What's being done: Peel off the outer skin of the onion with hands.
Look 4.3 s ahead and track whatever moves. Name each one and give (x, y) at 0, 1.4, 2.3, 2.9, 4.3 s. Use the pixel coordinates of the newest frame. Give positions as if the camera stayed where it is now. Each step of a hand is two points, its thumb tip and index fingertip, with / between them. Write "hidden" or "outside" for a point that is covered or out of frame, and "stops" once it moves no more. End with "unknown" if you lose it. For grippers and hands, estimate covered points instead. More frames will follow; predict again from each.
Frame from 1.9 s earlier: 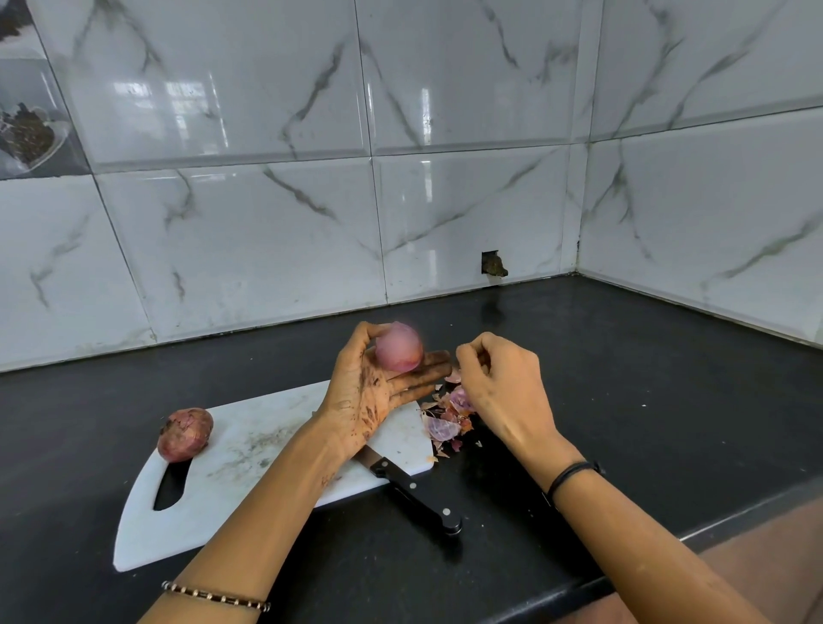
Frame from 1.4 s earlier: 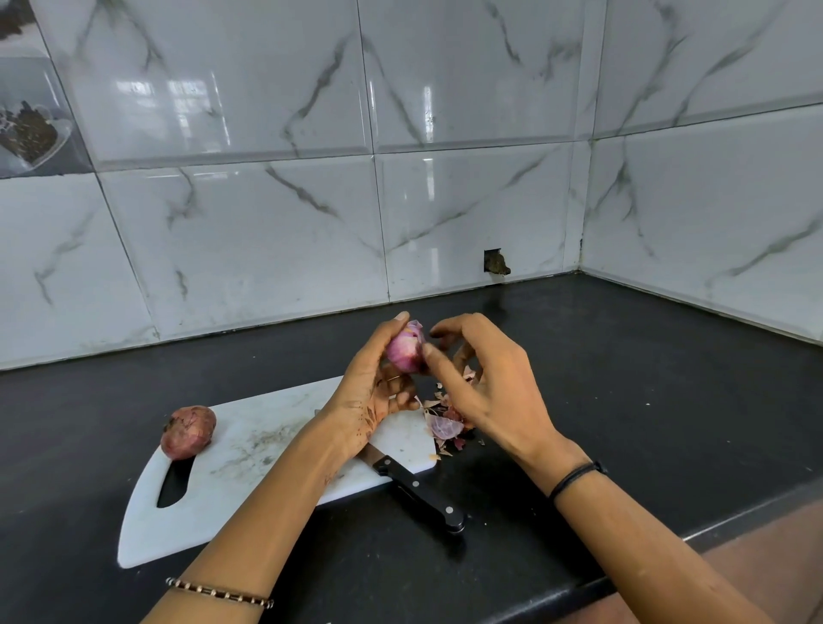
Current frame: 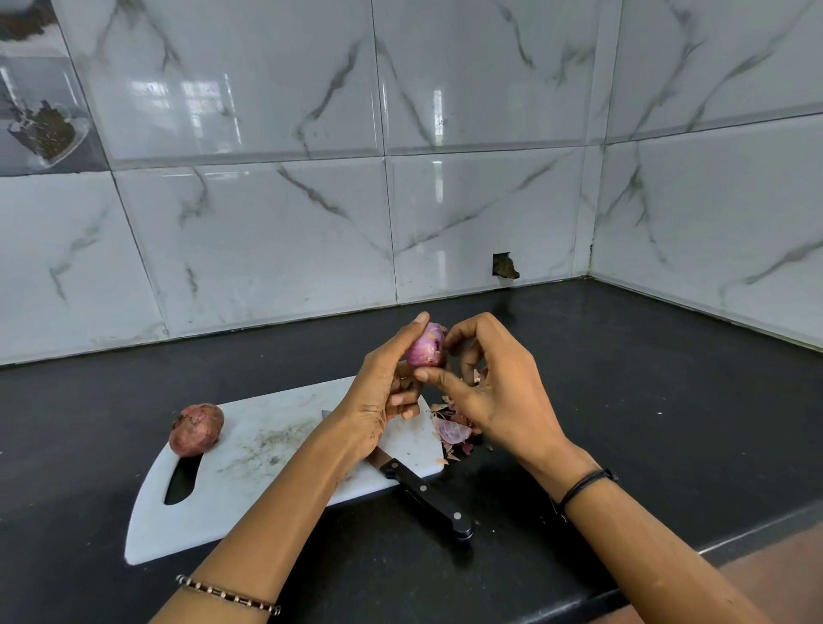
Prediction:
right hand: (419, 370)/(447, 345) (435, 362)/(439, 357) (443, 347)/(451, 350) (417, 375)/(443, 345) (423, 374)/(439, 363)

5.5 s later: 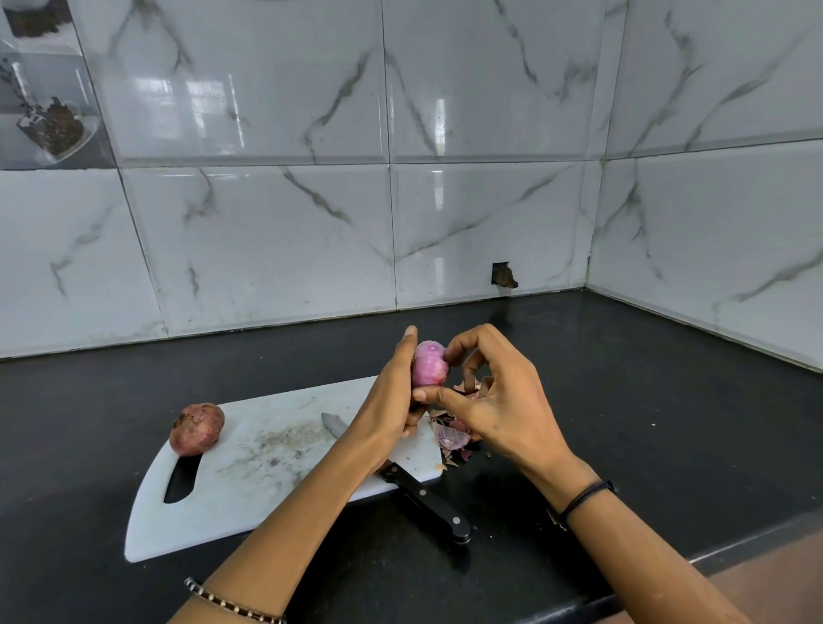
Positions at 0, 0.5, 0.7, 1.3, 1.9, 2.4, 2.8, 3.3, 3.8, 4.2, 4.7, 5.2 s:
pink peeled onion: (430, 364) (433, 362) (432, 361) (425, 369) (433, 372) (426, 367) (420, 366) (420, 366) (421, 366) (422, 364) (413, 363) (427, 365)
left hand: (415, 327)/(439, 379) (428, 327)/(447, 361) (425, 326)/(442, 361) (424, 330)/(433, 363) (432, 336)/(434, 369) (418, 333)/(443, 379) (417, 335)/(432, 385) (418, 332)/(423, 388) (420, 338)/(434, 390) (421, 334)/(418, 395) (404, 326)/(423, 384) (433, 330)/(446, 384)
right hand: (416, 392)/(447, 359) (421, 388)/(444, 381) (420, 386)/(452, 359) (442, 373)/(440, 368) (431, 383)/(452, 380) (445, 377)/(457, 374) (472, 353)/(494, 372) (461, 359)/(456, 367) (413, 390)/(437, 358) (414, 389)/(434, 379) (432, 370)/(431, 355) (439, 369)/(443, 367)

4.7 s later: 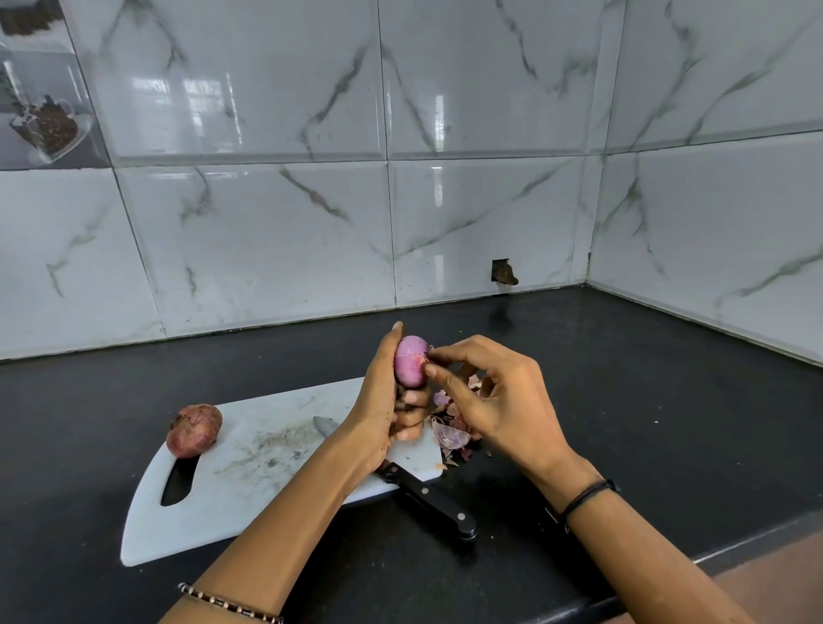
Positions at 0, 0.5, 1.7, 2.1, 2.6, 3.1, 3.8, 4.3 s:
pink peeled onion: (411, 362) (426, 364) (426, 356) (429, 356) (423, 358) (422, 377) (417, 361) (426, 359)
left hand: (402, 324)/(422, 383) (432, 328)/(445, 383) (430, 344)/(436, 358) (432, 347)/(440, 356) (437, 346)/(426, 359) (421, 348)/(426, 375) (411, 333)/(422, 382) (422, 326)/(442, 378)
right hand: (431, 369)/(430, 353) (438, 368)/(442, 366) (444, 362)/(444, 347) (450, 358)/(446, 358) (453, 361)/(447, 353) (440, 362)/(440, 366) (438, 398)/(442, 393) (454, 352)/(448, 337)

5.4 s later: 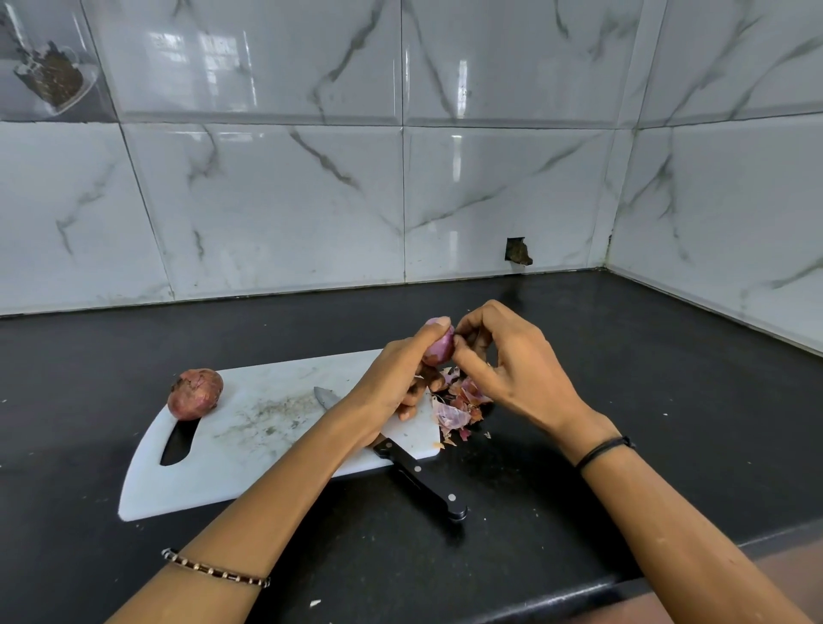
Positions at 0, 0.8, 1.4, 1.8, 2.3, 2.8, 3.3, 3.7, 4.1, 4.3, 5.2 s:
pink peeled onion: (438, 342) (422, 329) (438, 328) (435, 326) (435, 327) (425, 324) (425, 329) (409, 328) (411, 328) (420, 327) (435, 332)
left hand: (445, 316)/(455, 367) (417, 301)/(433, 340) (431, 302)/(449, 337) (427, 298)/(450, 338) (432, 300)/(447, 341) (417, 300)/(442, 335) (416, 299)/(444, 343) (398, 301)/(445, 339) (401, 298)/(435, 344) (415, 296)/(437, 338) (458, 351)/(439, 307)
right hand: (454, 343)/(457, 338) (472, 335)/(482, 354) (464, 337)/(467, 331) (434, 354)/(452, 325) (432, 352)/(454, 341) (465, 337)/(478, 342) (435, 342)/(433, 292) (428, 349)/(447, 322) (436, 343)/(437, 337) (443, 341)/(443, 344) (464, 342)/(469, 338)

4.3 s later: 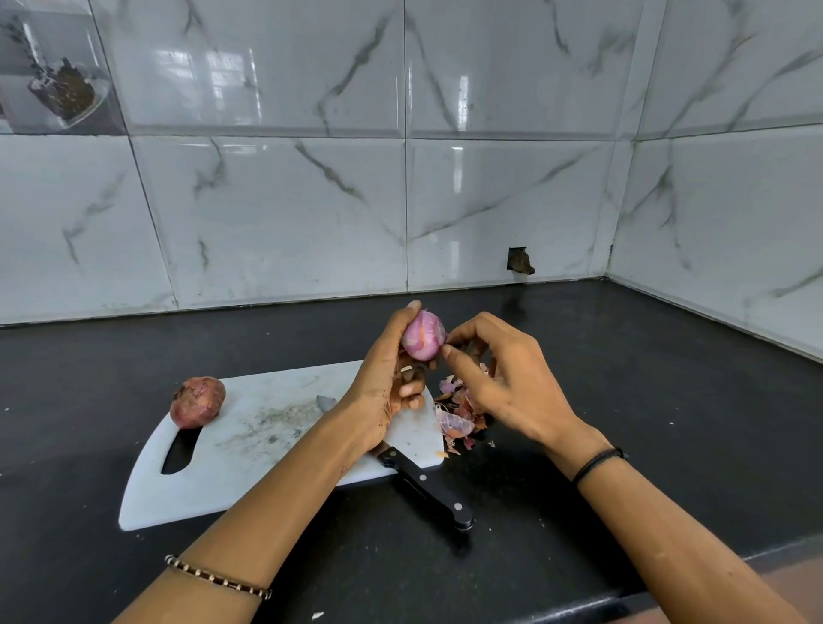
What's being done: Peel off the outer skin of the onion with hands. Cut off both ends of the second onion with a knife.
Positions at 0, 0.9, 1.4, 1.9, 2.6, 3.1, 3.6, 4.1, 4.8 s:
pink peeled onion: (423, 335) (438, 340) (447, 347) (443, 346) (445, 346) (353, 374) (240, 412) (208, 432) (180, 440)
reddish-brown unpeeled onion: (197, 403) (197, 403) (197, 403) (197, 403) (197, 403) (197, 403) (196, 400) (212, 387) (226, 347)
left hand: (419, 304)/(441, 347) (461, 359)/(443, 315) (463, 373)/(447, 318) (465, 366)/(445, 325) (466, 377)/(446, 322) (368, 414)/(352, 364) (169, 431)/(190, 372) (198, 427)/(227, 381) (231, 376)/(236, 331)
right hand: (446, 349)/(447, 351) (468, 351)/(472, 346) (468, 322)/(477, 336) (466, 333)/(474, 331) (477, 333)/(469, 333) (378, 362)/(358, 379) (196, 444)/(243, 410) (163, 473)/(214, 421) (161, 459)/(224, 416)

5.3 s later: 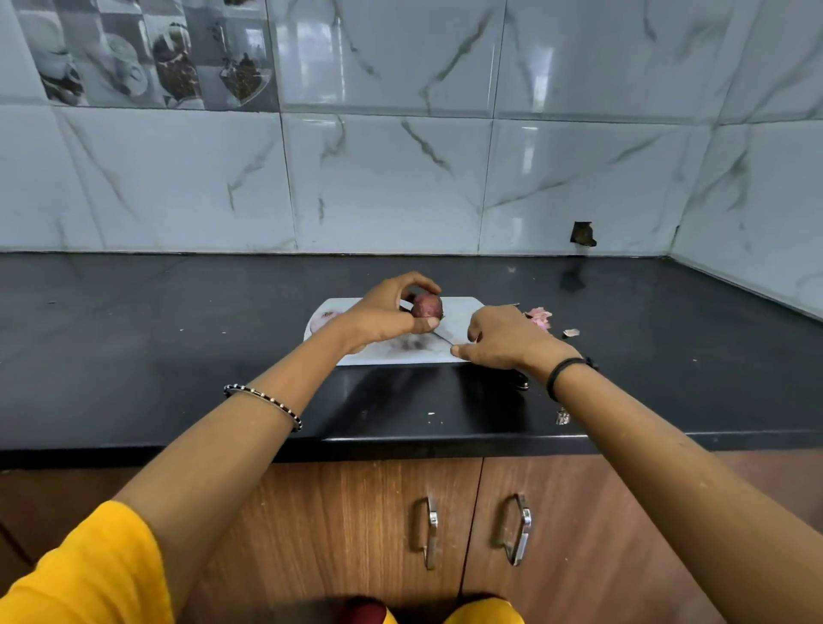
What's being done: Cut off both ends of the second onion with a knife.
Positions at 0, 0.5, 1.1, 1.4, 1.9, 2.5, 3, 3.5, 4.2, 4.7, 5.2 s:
reddish-brown unpeeled onion: (427, 308) (457, 316) (455, 315) (464, 315) (467, 311) (465, 312) (468, 310) (466, 312) (464, 310) (469, 308) (470, 304)
black-handled knife: (453, 344) (507, 326) (505, 321) (509, 312) (511, 321) stops
left hand: (438, 325)/(439, 293) (470, 336)/(470, 298) (474, 339)/(458, 296) (485, 333)/(467, 296) (482, 332)/(474, 293) (486, 332)/(474, 294) (484, 325)/(479, 291) (485, 329)/(479, 295) (486, 328)/(472, 299) (490, 320)/(486, 307) (486, 319)/(483, 313)
right hand: (453, 348)/(473, 336) (502, 329)/(508, 347) (487, 332)/(500, 321) (508, 313)/(497, 329) (518, 315)/(499, 341) (510, 310)/(501, 339) (514, 318)/(507, 336) (512, 322)/(502, 342) (512, 325)/(511, 352) (513, 328)/(526, 351) (512, 331)/(508, 342)

